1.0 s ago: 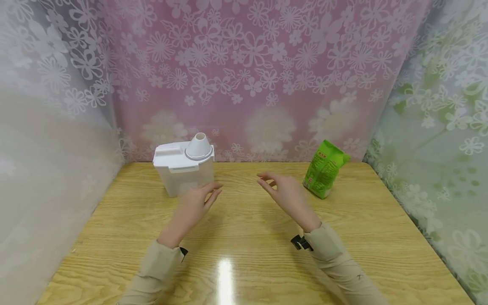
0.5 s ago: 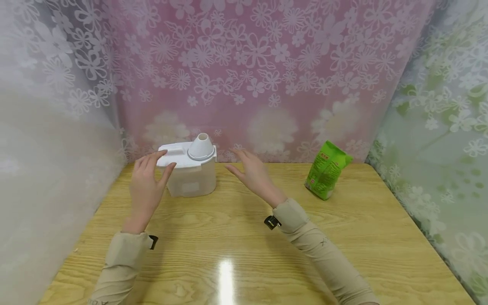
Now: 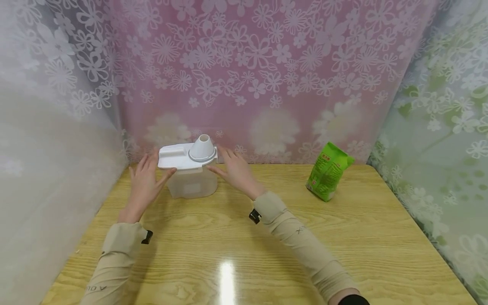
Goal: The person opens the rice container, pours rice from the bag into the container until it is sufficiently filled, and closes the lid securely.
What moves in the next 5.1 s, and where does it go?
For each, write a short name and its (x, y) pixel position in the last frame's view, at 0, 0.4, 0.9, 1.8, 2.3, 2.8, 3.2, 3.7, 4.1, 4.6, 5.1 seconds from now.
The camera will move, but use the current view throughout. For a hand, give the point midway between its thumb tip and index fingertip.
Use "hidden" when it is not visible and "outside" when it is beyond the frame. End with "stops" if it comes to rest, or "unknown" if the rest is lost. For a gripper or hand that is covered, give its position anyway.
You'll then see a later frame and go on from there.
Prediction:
translucent rice container with white lid: (191, 169) (190, 170) (192, 171) (197, 173) (200, 174) (201, 175) (203, 175) (205, 177) (207, 177) (209, 178) (213, 178)
right hand: (218, 156) (217, 155) (219, 156) (224, 159) (227, 161) (228, 161) (230, 163) (232, 164) (235, 165) (237, 165) (241, 167)

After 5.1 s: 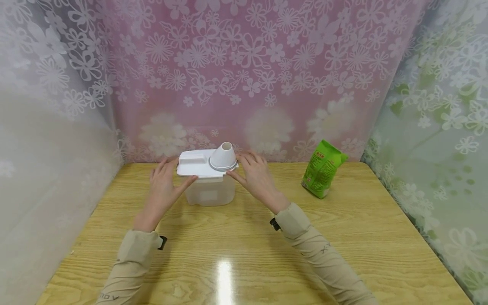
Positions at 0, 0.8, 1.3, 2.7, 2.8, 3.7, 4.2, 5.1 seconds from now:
translucent rice container with white lid: (208, 177) (212, 178) (215, 180) (224, 181) (224, 181) (230, 183) (233, 183) (239, 185)
left hand: (194, 167) (197, 169) (201, 170) (209, 172) (210, 172) (215, 172) (219, 173) (225, 175)
right hand: (236, 165) (241, 166) (245, 167) (255, 169) (255, 169) (261, 170) (264, 170) (271, 173)

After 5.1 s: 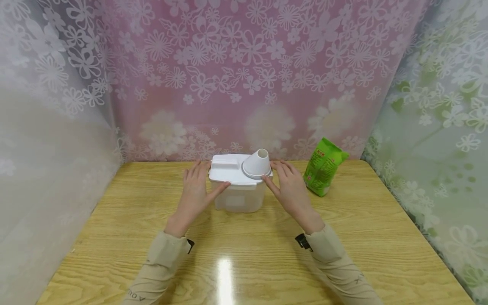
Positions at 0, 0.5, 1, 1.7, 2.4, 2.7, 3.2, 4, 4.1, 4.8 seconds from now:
translucent rice container with white lid: (239, 184) (243, 185) (247, 187) (250, 189) stops
left hand: (225, 173) (229, 174) (232, 176) (235, 179) unknown
right hand: (271, 171) (275, 172) (279, 175) (283, 177) stops

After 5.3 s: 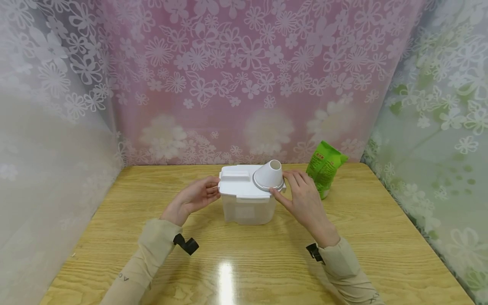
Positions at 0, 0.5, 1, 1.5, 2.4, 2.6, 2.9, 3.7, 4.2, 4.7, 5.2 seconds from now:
left hand: (226, 181) (225, 180) (224, 178) (222, 176) (250, 180) (253, 183) stops
right hand: (281, 183) (281, 183) (281, 183) (282, 183) (281, 182) (281, 182) (281, 182) (281, 182) (281, 181) (283, 182) (291, 174)

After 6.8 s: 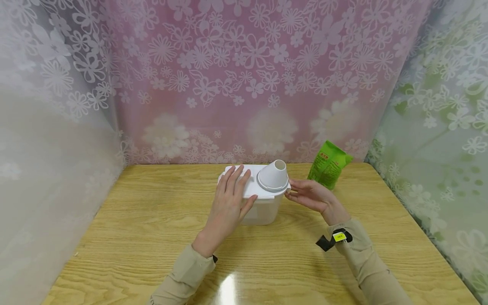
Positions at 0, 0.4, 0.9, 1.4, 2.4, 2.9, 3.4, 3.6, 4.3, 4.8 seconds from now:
right hand: (293, 182) (294, 181) (294, 179) (295, 175) (283, 179) stops

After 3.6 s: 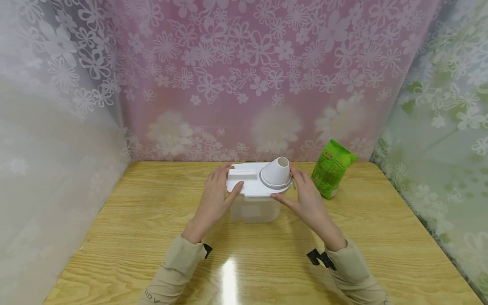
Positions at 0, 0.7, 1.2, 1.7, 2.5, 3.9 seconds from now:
left hand: (243, 175) (244, 176) (245, 178) (245, 185) (246, 192) (251, 199)

